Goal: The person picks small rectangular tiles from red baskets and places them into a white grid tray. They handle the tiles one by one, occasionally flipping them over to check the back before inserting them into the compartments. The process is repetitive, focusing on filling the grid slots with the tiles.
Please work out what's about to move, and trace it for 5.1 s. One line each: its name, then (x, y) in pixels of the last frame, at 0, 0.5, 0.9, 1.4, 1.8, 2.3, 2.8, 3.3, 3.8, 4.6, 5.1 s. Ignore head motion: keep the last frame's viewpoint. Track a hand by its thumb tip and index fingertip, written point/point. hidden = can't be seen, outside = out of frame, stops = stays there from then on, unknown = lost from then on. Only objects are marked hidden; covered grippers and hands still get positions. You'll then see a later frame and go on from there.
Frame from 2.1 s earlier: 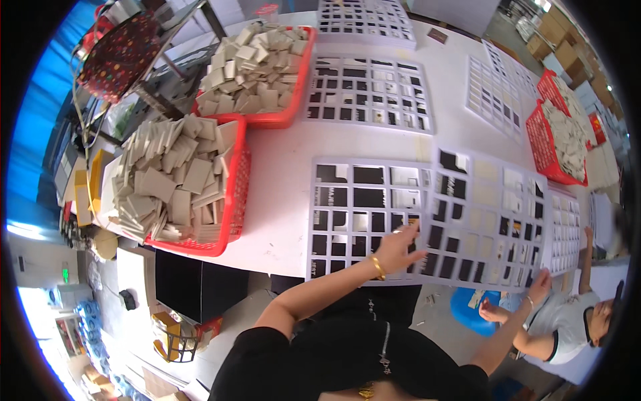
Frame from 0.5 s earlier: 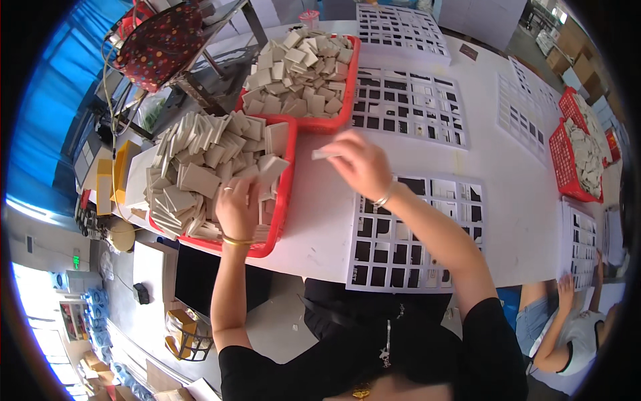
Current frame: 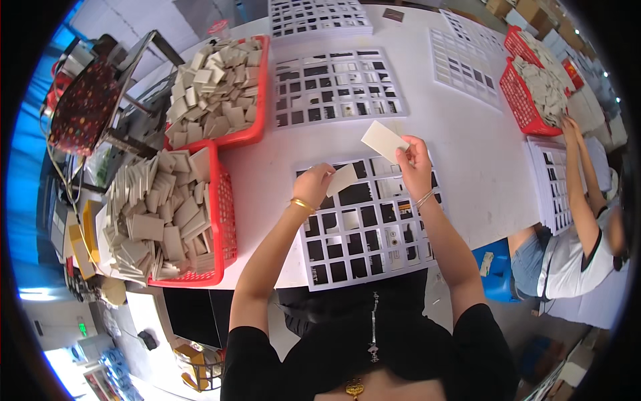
white grid tray: (367, 221) (367, 221) (367, 221) (367, 221) (367, 221) (384, 156) (354, 10) (319, 15) stops
white grid tray: (339, 87) (339, 87) (339, 87) (339, 87) (339, 87) (339, 87) (339, 87) (339, 87) (359, 141) (373, 204) hidden
white grid tray: hidden hidden hidden (339, 80) (339, 80) (339, 80) (339, 80) (347, 93) (361, 138) (375, 194) (366, 200)
large beige rectangular tile: (385, 141) (418, 166) (381, 193) (276, 240) (265, 241) (265, 239) hidden hidden hidden (261, 232) (362, 241)
large beige rectangular tile: (340, 179) (320, 161) (291, 232) (274, 241) (264, 243) (264, 241) hidden hidden hidden (260, 234) (358, 244)
left hand: (330, 177)/(331, 173) (307, 160)/(306, 153) (284, 242)/(286, 237) (270, 245)/(261, 243) (300, 248)/(290, 237) (314, 188)/(304, 174) (296, 133)/(290, 129) (287, 136)/(267, 137) (284, 202)/(278, 197) (272, 238)/(247, 223) (366, 259)/(350, 226)
right hand: (398, 150)/(403, 138) (426, 179)/(431, 171) (392, 208)/(397, 196) (400, 228)/(400, 220) (451, 221)/(454, 214) (470, 191)/(470, 184) (407, 55)/(412, 56) (427, 114)/(431, 117) (450, 173)/(448, 174) (461, 191)/(466, 185) (375, 250)/(371, 221)

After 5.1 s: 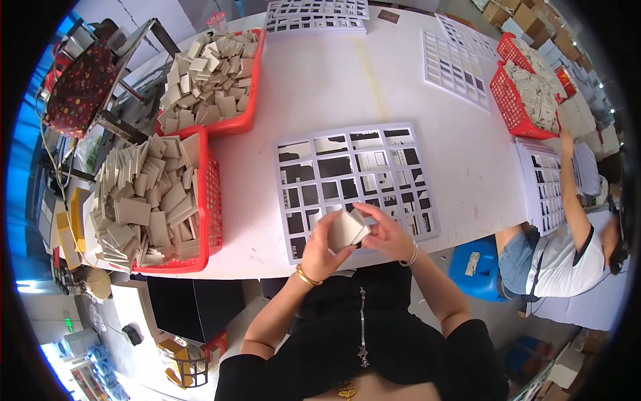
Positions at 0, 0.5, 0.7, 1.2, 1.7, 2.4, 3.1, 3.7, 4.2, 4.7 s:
large beige rectangular tile: (349, 229) (391, 197) (412, 190) (384, 149) (331, 146) stops
large beige rectangular tile: (345, 232) (316, 189) (329, 167) (335, 167) stops
small beige tile: hidden hidden hidden hidden hidden hidden hidden (317, 145) (324, 162) (330, 192)
small beige tile: hidden hidden hidden hidden hidden hidden hidden (327, 146) (340, 164) (362, 174)
small beige tile: hidden hidden hidden hidden hidden hidden hidden (307, 171) (316, 189) hidden
left hand: (353, 249)/(336, 214) (324, 206)/(312, 178) (326, 180)/(322, 156) (339, 189)/(338, 169) (346, 198)/(340, 179) (256, 118)/(255, 120) (207, 111)/(206, 104) (321, 147)/(319, 143) (320, 163)/(319, 163) (328, 186)/(325, 182)
right hand: (361, 239)/(358, 210) (398, 200)/(404, 184) (419, 188)/(425, 177) (397, 153)/(401, 145) (342, 140)/(342, 133) (337, 167)/(334, 160) (334, 167)/(333, 160) (335, 145)/(334, 137) (347, 166)/(351, 162) (370, 174)/(370, 166)

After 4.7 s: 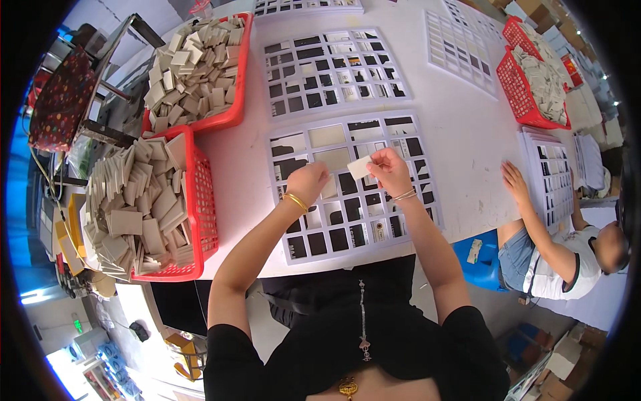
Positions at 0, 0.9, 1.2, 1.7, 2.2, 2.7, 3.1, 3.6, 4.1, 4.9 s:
small beige tile: (361, 167) (344, 185) stops
small beige tile: hidden hidden hidden hidden (267, 240) (336, 199) (333, 215) stops
left hand: (325, 179)/(322, 175) (322, 194)/(316, 182) (320, 202)/(313, 179) (318, 197)/(317, 194) (253, 224)/(255, 229) (243, 298)/(237, 295) (298, 225)/(308, 210) (308, 202)/(321, 195) (218, 101)/(214, 94) (306, 210)/(302, 199)
right hand: (369, 166)/(370, 158) (343, 192)/(334, 185) (342, 194)/(333, 186) (342, 195)/(335, 190) (283, 267)/(278, 242) (343, 204)/(335, 186) (336, 213)/(337, 208) (345, 224)/(342, 224) (348, 230)/(343, 229) (364, 206)/(362, 200)

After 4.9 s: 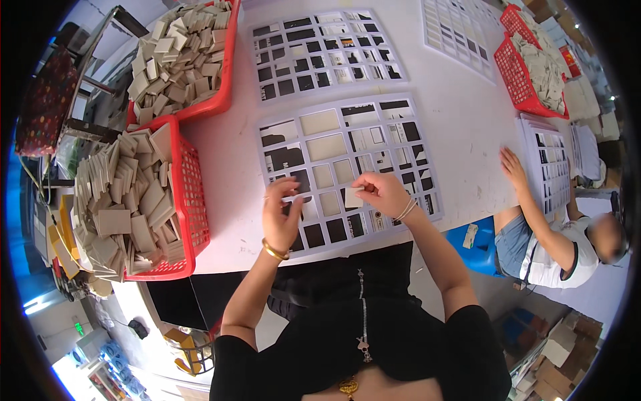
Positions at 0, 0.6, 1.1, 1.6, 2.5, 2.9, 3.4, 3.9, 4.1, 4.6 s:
white grid tray: (349, 170) (349, 170) (348, 175) (462, 163) (550, 166) stops
large beige rectangular tile: hidden hidden hidden hidden hidden (259, 219) (332, 192) (348, 138) (368, 115) (329, 124)
large beige rectangular tile: hidden hidden hidden hidden hidden (256, 224) (320, 198) (322, 146) (324, 150) (334, 149)
left hand: (300, 198)/(296, 187) (279, 217)/(266, 201) (289, 217)/(268, 196) (391, 216)/(384, 177) (160, 213)/(156, 204) (245, 231)/(238, 210) (308, 203)/(306, 186) (306, 146)/(303, 142) (308, 146)/(306, 141) (317, 165)/(326, 157)
right hand: (360, 192)/(358, 186) (357, 198)/(353, 194) (428, 178)/(439, 167) (524, 173)/(538, 173) (368, 164)/(370, 142) (298, 229)/(288, 190) (339, 189)/(351, 174) (361, 138)/(368, 132) (379, 119)/(382, 114) (340, 117)/(339, 113)

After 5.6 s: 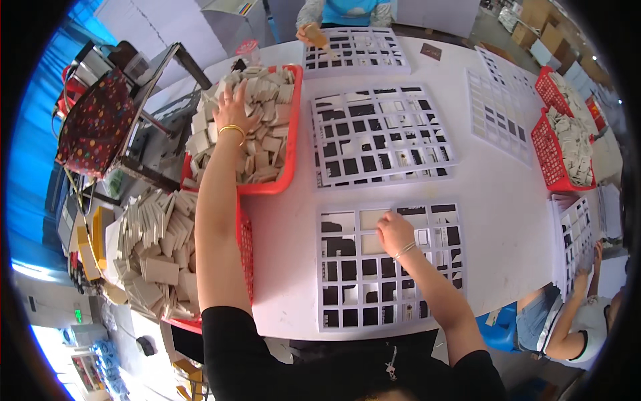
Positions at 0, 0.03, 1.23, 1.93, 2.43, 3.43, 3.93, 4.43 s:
small beige tile: hidden hidden (372, 213) (389, 267) stops
small beige tile: hidden hidden (358, 227) (353, 266) (390, 275) (389, 291) hidden hidden
small beige tile: hidden hidden (354, 230) (346, 271) (357, 278) (370, 272) stops
small beige tile: hidden hidden (354, 240) (347, 283) (353, 289) (348, 279) (345, 274) (372, 289)
left hand: (252, 114)/(243, 85) (251, 114)/(245, 83) (365, 221)/(366, 211) (348, 265)/(354, 259) (362, 270)/(362, 268) (370, 265)/(369, 250) (349, 276)/(344, 268) (340, 283)/(338, 275)
right hand: (380, 231)/(381, 227) (380, 231)/(381, 228) (371, 227)/(375, 214) (390, 261)/(390, 255) (395, 274)/(394, 265) (392, 291)/(394, 288) (371, 277)/(366, 269) (375, 291)/(374, 284)

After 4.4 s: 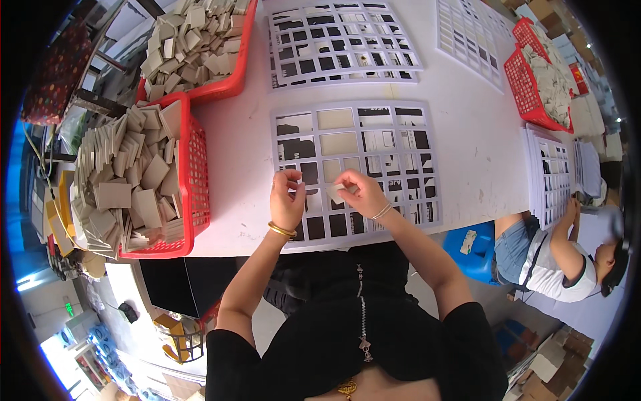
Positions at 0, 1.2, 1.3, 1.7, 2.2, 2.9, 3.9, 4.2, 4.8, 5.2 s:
white grid tray: (343, 52) (343, 52) (343, 52) (343, 52) (343, 52) (343, 52) (338, 157) (347, 155) (342, 175) (341, 173)
white grid tray: (357, 172) (393, 175) (433, 172) (555, 183) stops
white grid tray: (344, 42) (344, 42) (344, 42) (344, 42) (344, 42) (344, 42) (341, 158) (350, 156) (346, 178) (349, 174)
white grid tray: hidden outside outside outside outside outside (333, 158) (347, 150) (346, 169) (350, 164)
small beige tile: (338, 193) (374, 198) (374, 198) hidden hidden hidden hidden hidden hidden hidden
left hand: (301, 186)/(298, 176) (327, 202)/(313, 179) (366, 202)/(362, 176) (283, 117)/(259, 103) (273, 118)/(257, 99) (272, 140)/(259, 118) (283, 255)/(277, 238) (256, 222)/(242, 207) (260, 251)/(257, 235) (86, 140)/(66, 130)
right hand: (340, 193)/(338, 184) (460, 178)/(471, 173) (494, 174)/(506, 174) (469, 126)/(485, 115) (412, 112)/(425, 100) (414, 133)/(427, 119) (434, 228)/(437, 215) (442, 223)/(445, 216) (447, 231)/(451, 225) (471, 205)/(474, 198)

